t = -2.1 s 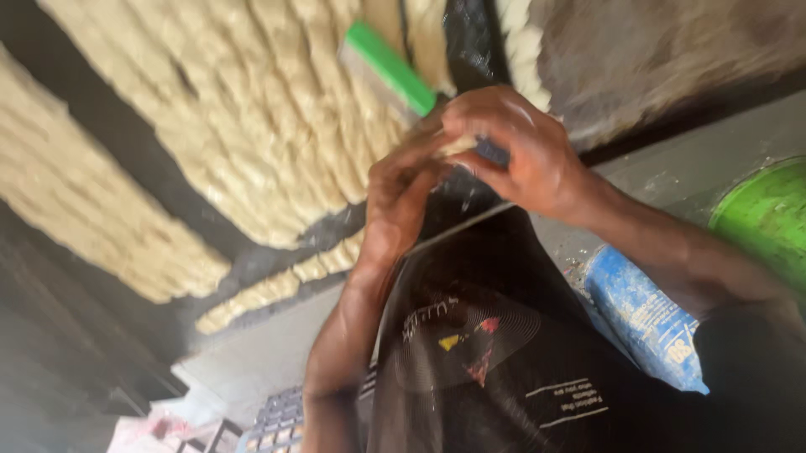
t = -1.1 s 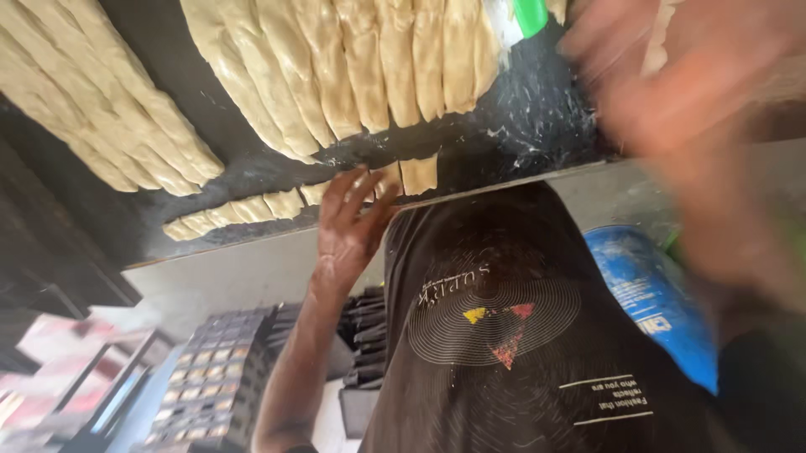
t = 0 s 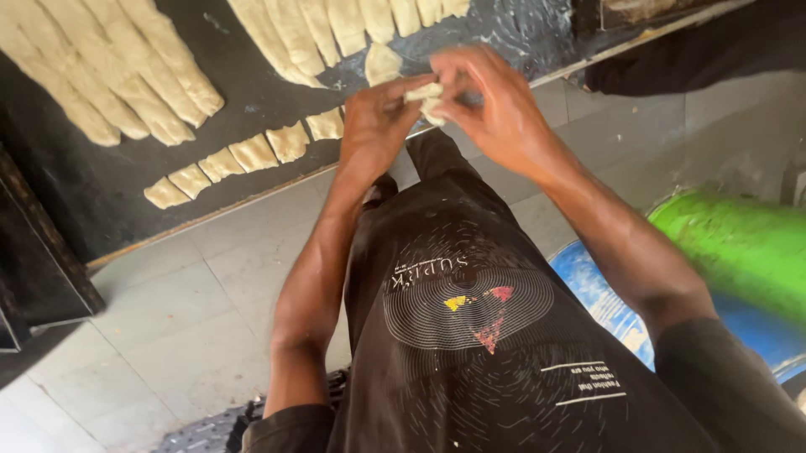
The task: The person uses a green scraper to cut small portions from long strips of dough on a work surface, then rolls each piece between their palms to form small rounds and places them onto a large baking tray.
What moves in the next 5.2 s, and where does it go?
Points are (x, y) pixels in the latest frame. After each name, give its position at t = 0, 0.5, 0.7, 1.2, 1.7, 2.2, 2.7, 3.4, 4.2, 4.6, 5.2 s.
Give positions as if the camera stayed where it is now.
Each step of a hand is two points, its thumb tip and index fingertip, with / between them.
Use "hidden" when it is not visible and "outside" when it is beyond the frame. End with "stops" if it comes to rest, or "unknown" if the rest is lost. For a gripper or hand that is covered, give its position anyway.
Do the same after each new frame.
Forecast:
small dough piece: (427, 101) (415, 118) (431, 96) (515, 16) hidden hidden hidden hidden hidden hidden hidden
small dough piece: hidden (358, 108) (358, 108) (358, 108) (358, 108) (349, 114) (348, 80) (391, 129) (410, 118) (456, 51) hidden
left hand: (421, 99)/(426, 66) (403, 130)/(415, 95) (426, 128)/(432, 93) (476, 58)/(489, 28) (292, 101)/(298, 95) (339, 140)/(345, 123) (355, 94)/(344, 70) (398, 145)/(405, 113) (400, 138)/(399, 108) (434, 89)/(453, 63) (243, 146)/(244, 131)
right hand: (442, 110)/(442, 73) (426, 140)/(426, 123) (443, 118)/(437, 85) (483, 76)/(496, 56) unknown

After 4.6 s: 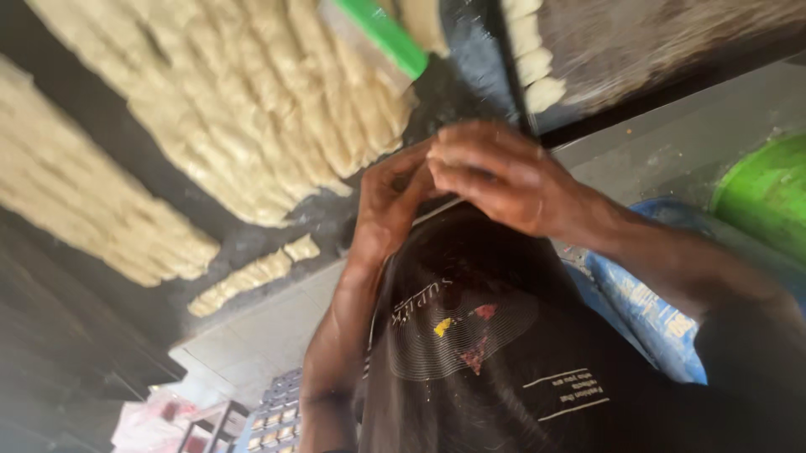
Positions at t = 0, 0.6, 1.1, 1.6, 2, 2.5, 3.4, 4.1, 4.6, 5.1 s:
small dough piece: (276, 264) (276, 264) (276, 264) (254, 291) (328, 289) (318, 298) (361, 200) hidden hidden hidden
small dough piece: (253, 276) (253, 276) (253, 276) (253, 276) (253, 276) (253, 276) (253, 276) (225, 255) (211, 245) (276, 259)
left hand: (430, 174)/(445, 141) (266, 259)/(266, 243) (280, 269)/(253, 254) (292, 250)/(279, 223) (366, 254)/(365, 221) (363, 267)/(354, 245) (376, 207)/(395, 171) (198, 290)/(180, 283) (228, 247)/(213, 234) (294, 243)/(289, 225)

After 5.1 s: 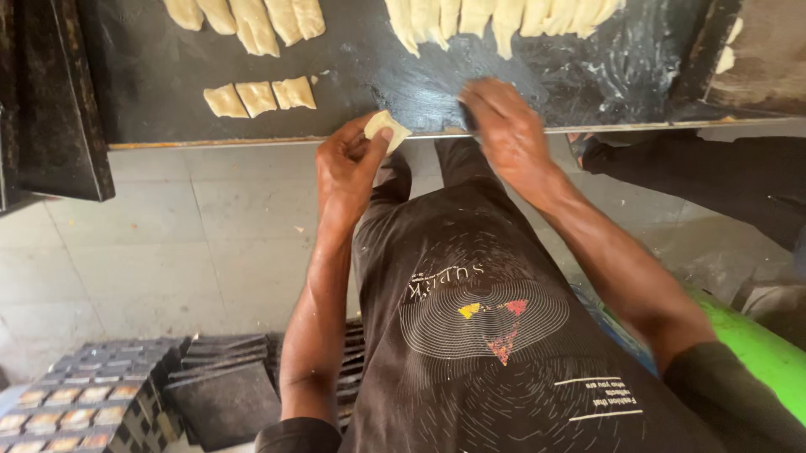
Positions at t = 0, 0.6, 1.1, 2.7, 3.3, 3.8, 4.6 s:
small dough piece: (387, 130) (463, 137) (472, 135) hidden hidden hidden hidden
small dough piece: (293, 93) (293, 93) (293, 93) (293, 93) (279, 86) (370, 118) (448, 123)
left hand: (386, 134)/(380, 115) (452, 150)/(465, 122) (465, 154)/(469, 119) (220, 121)/(196, 100) (281, 99)/(273, 59) (374, 124)/(374, 103) (442, 142)/(451, 111)
right hand: (477, 105)/(464, 91) (462, 175)/(463, 150) (479, 152)/(476, 142) unknown

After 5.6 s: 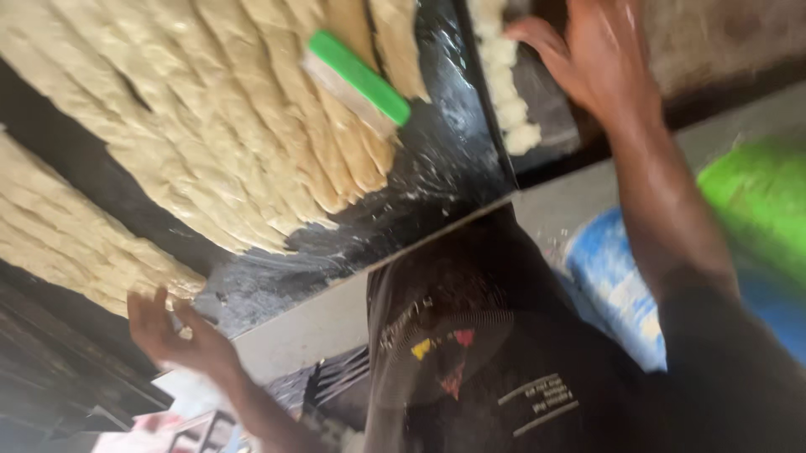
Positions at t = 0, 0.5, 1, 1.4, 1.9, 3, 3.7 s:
green dough scraper: (354, 83) (361, 54) hidden hidden hidden hidden (166, 181)
small dough piece: (177, 316) (177, 316) (177, 316) (203, 292) (235, 263) hidden hidden
small dough piece: (163, 326) (163, 326) (104, 395) (145, 414) (234, 336) (256, 338) (385, 224)
left hand: (182, 293)/(163, 289) (224, 293)/(196, 291) (162, 336)/(149, 320) (195, 349)/(196, 345) (276, 289)/(270, 268) (313, 284)/(309, 268) (374, 249)/(385, 222)

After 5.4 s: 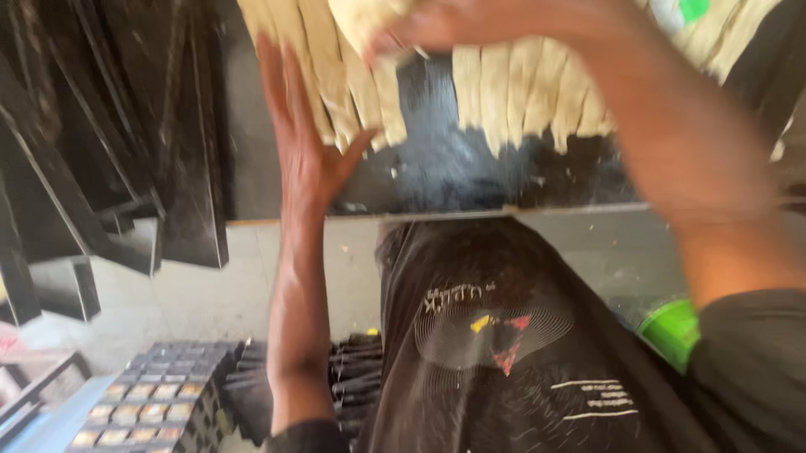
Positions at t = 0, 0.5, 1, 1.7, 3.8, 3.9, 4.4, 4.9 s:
green dough scraper: (683, 13) hidden hidden hidden (597, 142) (523, 153) (538, 167) (631, 152)
long dough strip: hidden (430, 202) (421, 193) (468, 206) outside stops
small dough piece: hidden hidden hidden hidden hidden hidden (518, 189) (512, 231)
left hand: (380, 130)/(298, 55) (293, 228)/(267, 176) (481, 190)/(487, 142) (480, 187)/(475, 144) (517, 227)/(484, 177) (510, 223)/(477, 174) (507, 198)/(518, 173) (518, 245)/(515, 217)

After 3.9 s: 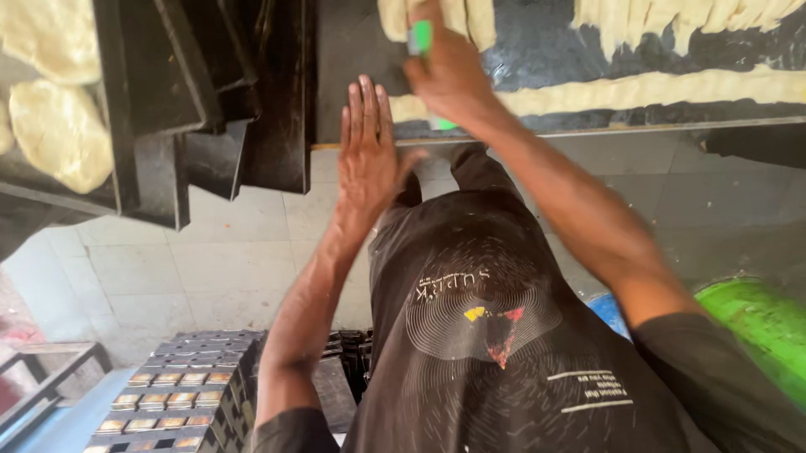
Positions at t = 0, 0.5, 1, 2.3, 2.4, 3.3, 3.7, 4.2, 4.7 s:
green dough scraper: (424, 53) (434, 58) (543, 35) (680, 24) (692, 28) hidden hidden outside hidden
small dough piece: hidden (428, 101) (419, 149) (439, 156) (445, 161) (410, 161) (399, 139) outside (496, 105)
yellow-stained dough piece: hidden hidden hidden (745, 86) (745, 86) (745, 86) (675, 61) hidden hidden
left hand: (428, 147)/(378, 85) (419, 115)/(422, 79) (427, 166)/(421, 132) (444, 166)/(443, 137) (449, 168)/(448, 135) (412, 170)/(409, 133) (397, 143)/(390, 110) outside (486, 122)/(496, 67)
right hand: (411, 57)/(417, 16) (447, 52)/(460, 9) (543, 45)/(563, 9) (666, 46)/(709, 13) (674, 48)/(719, 15) unknown

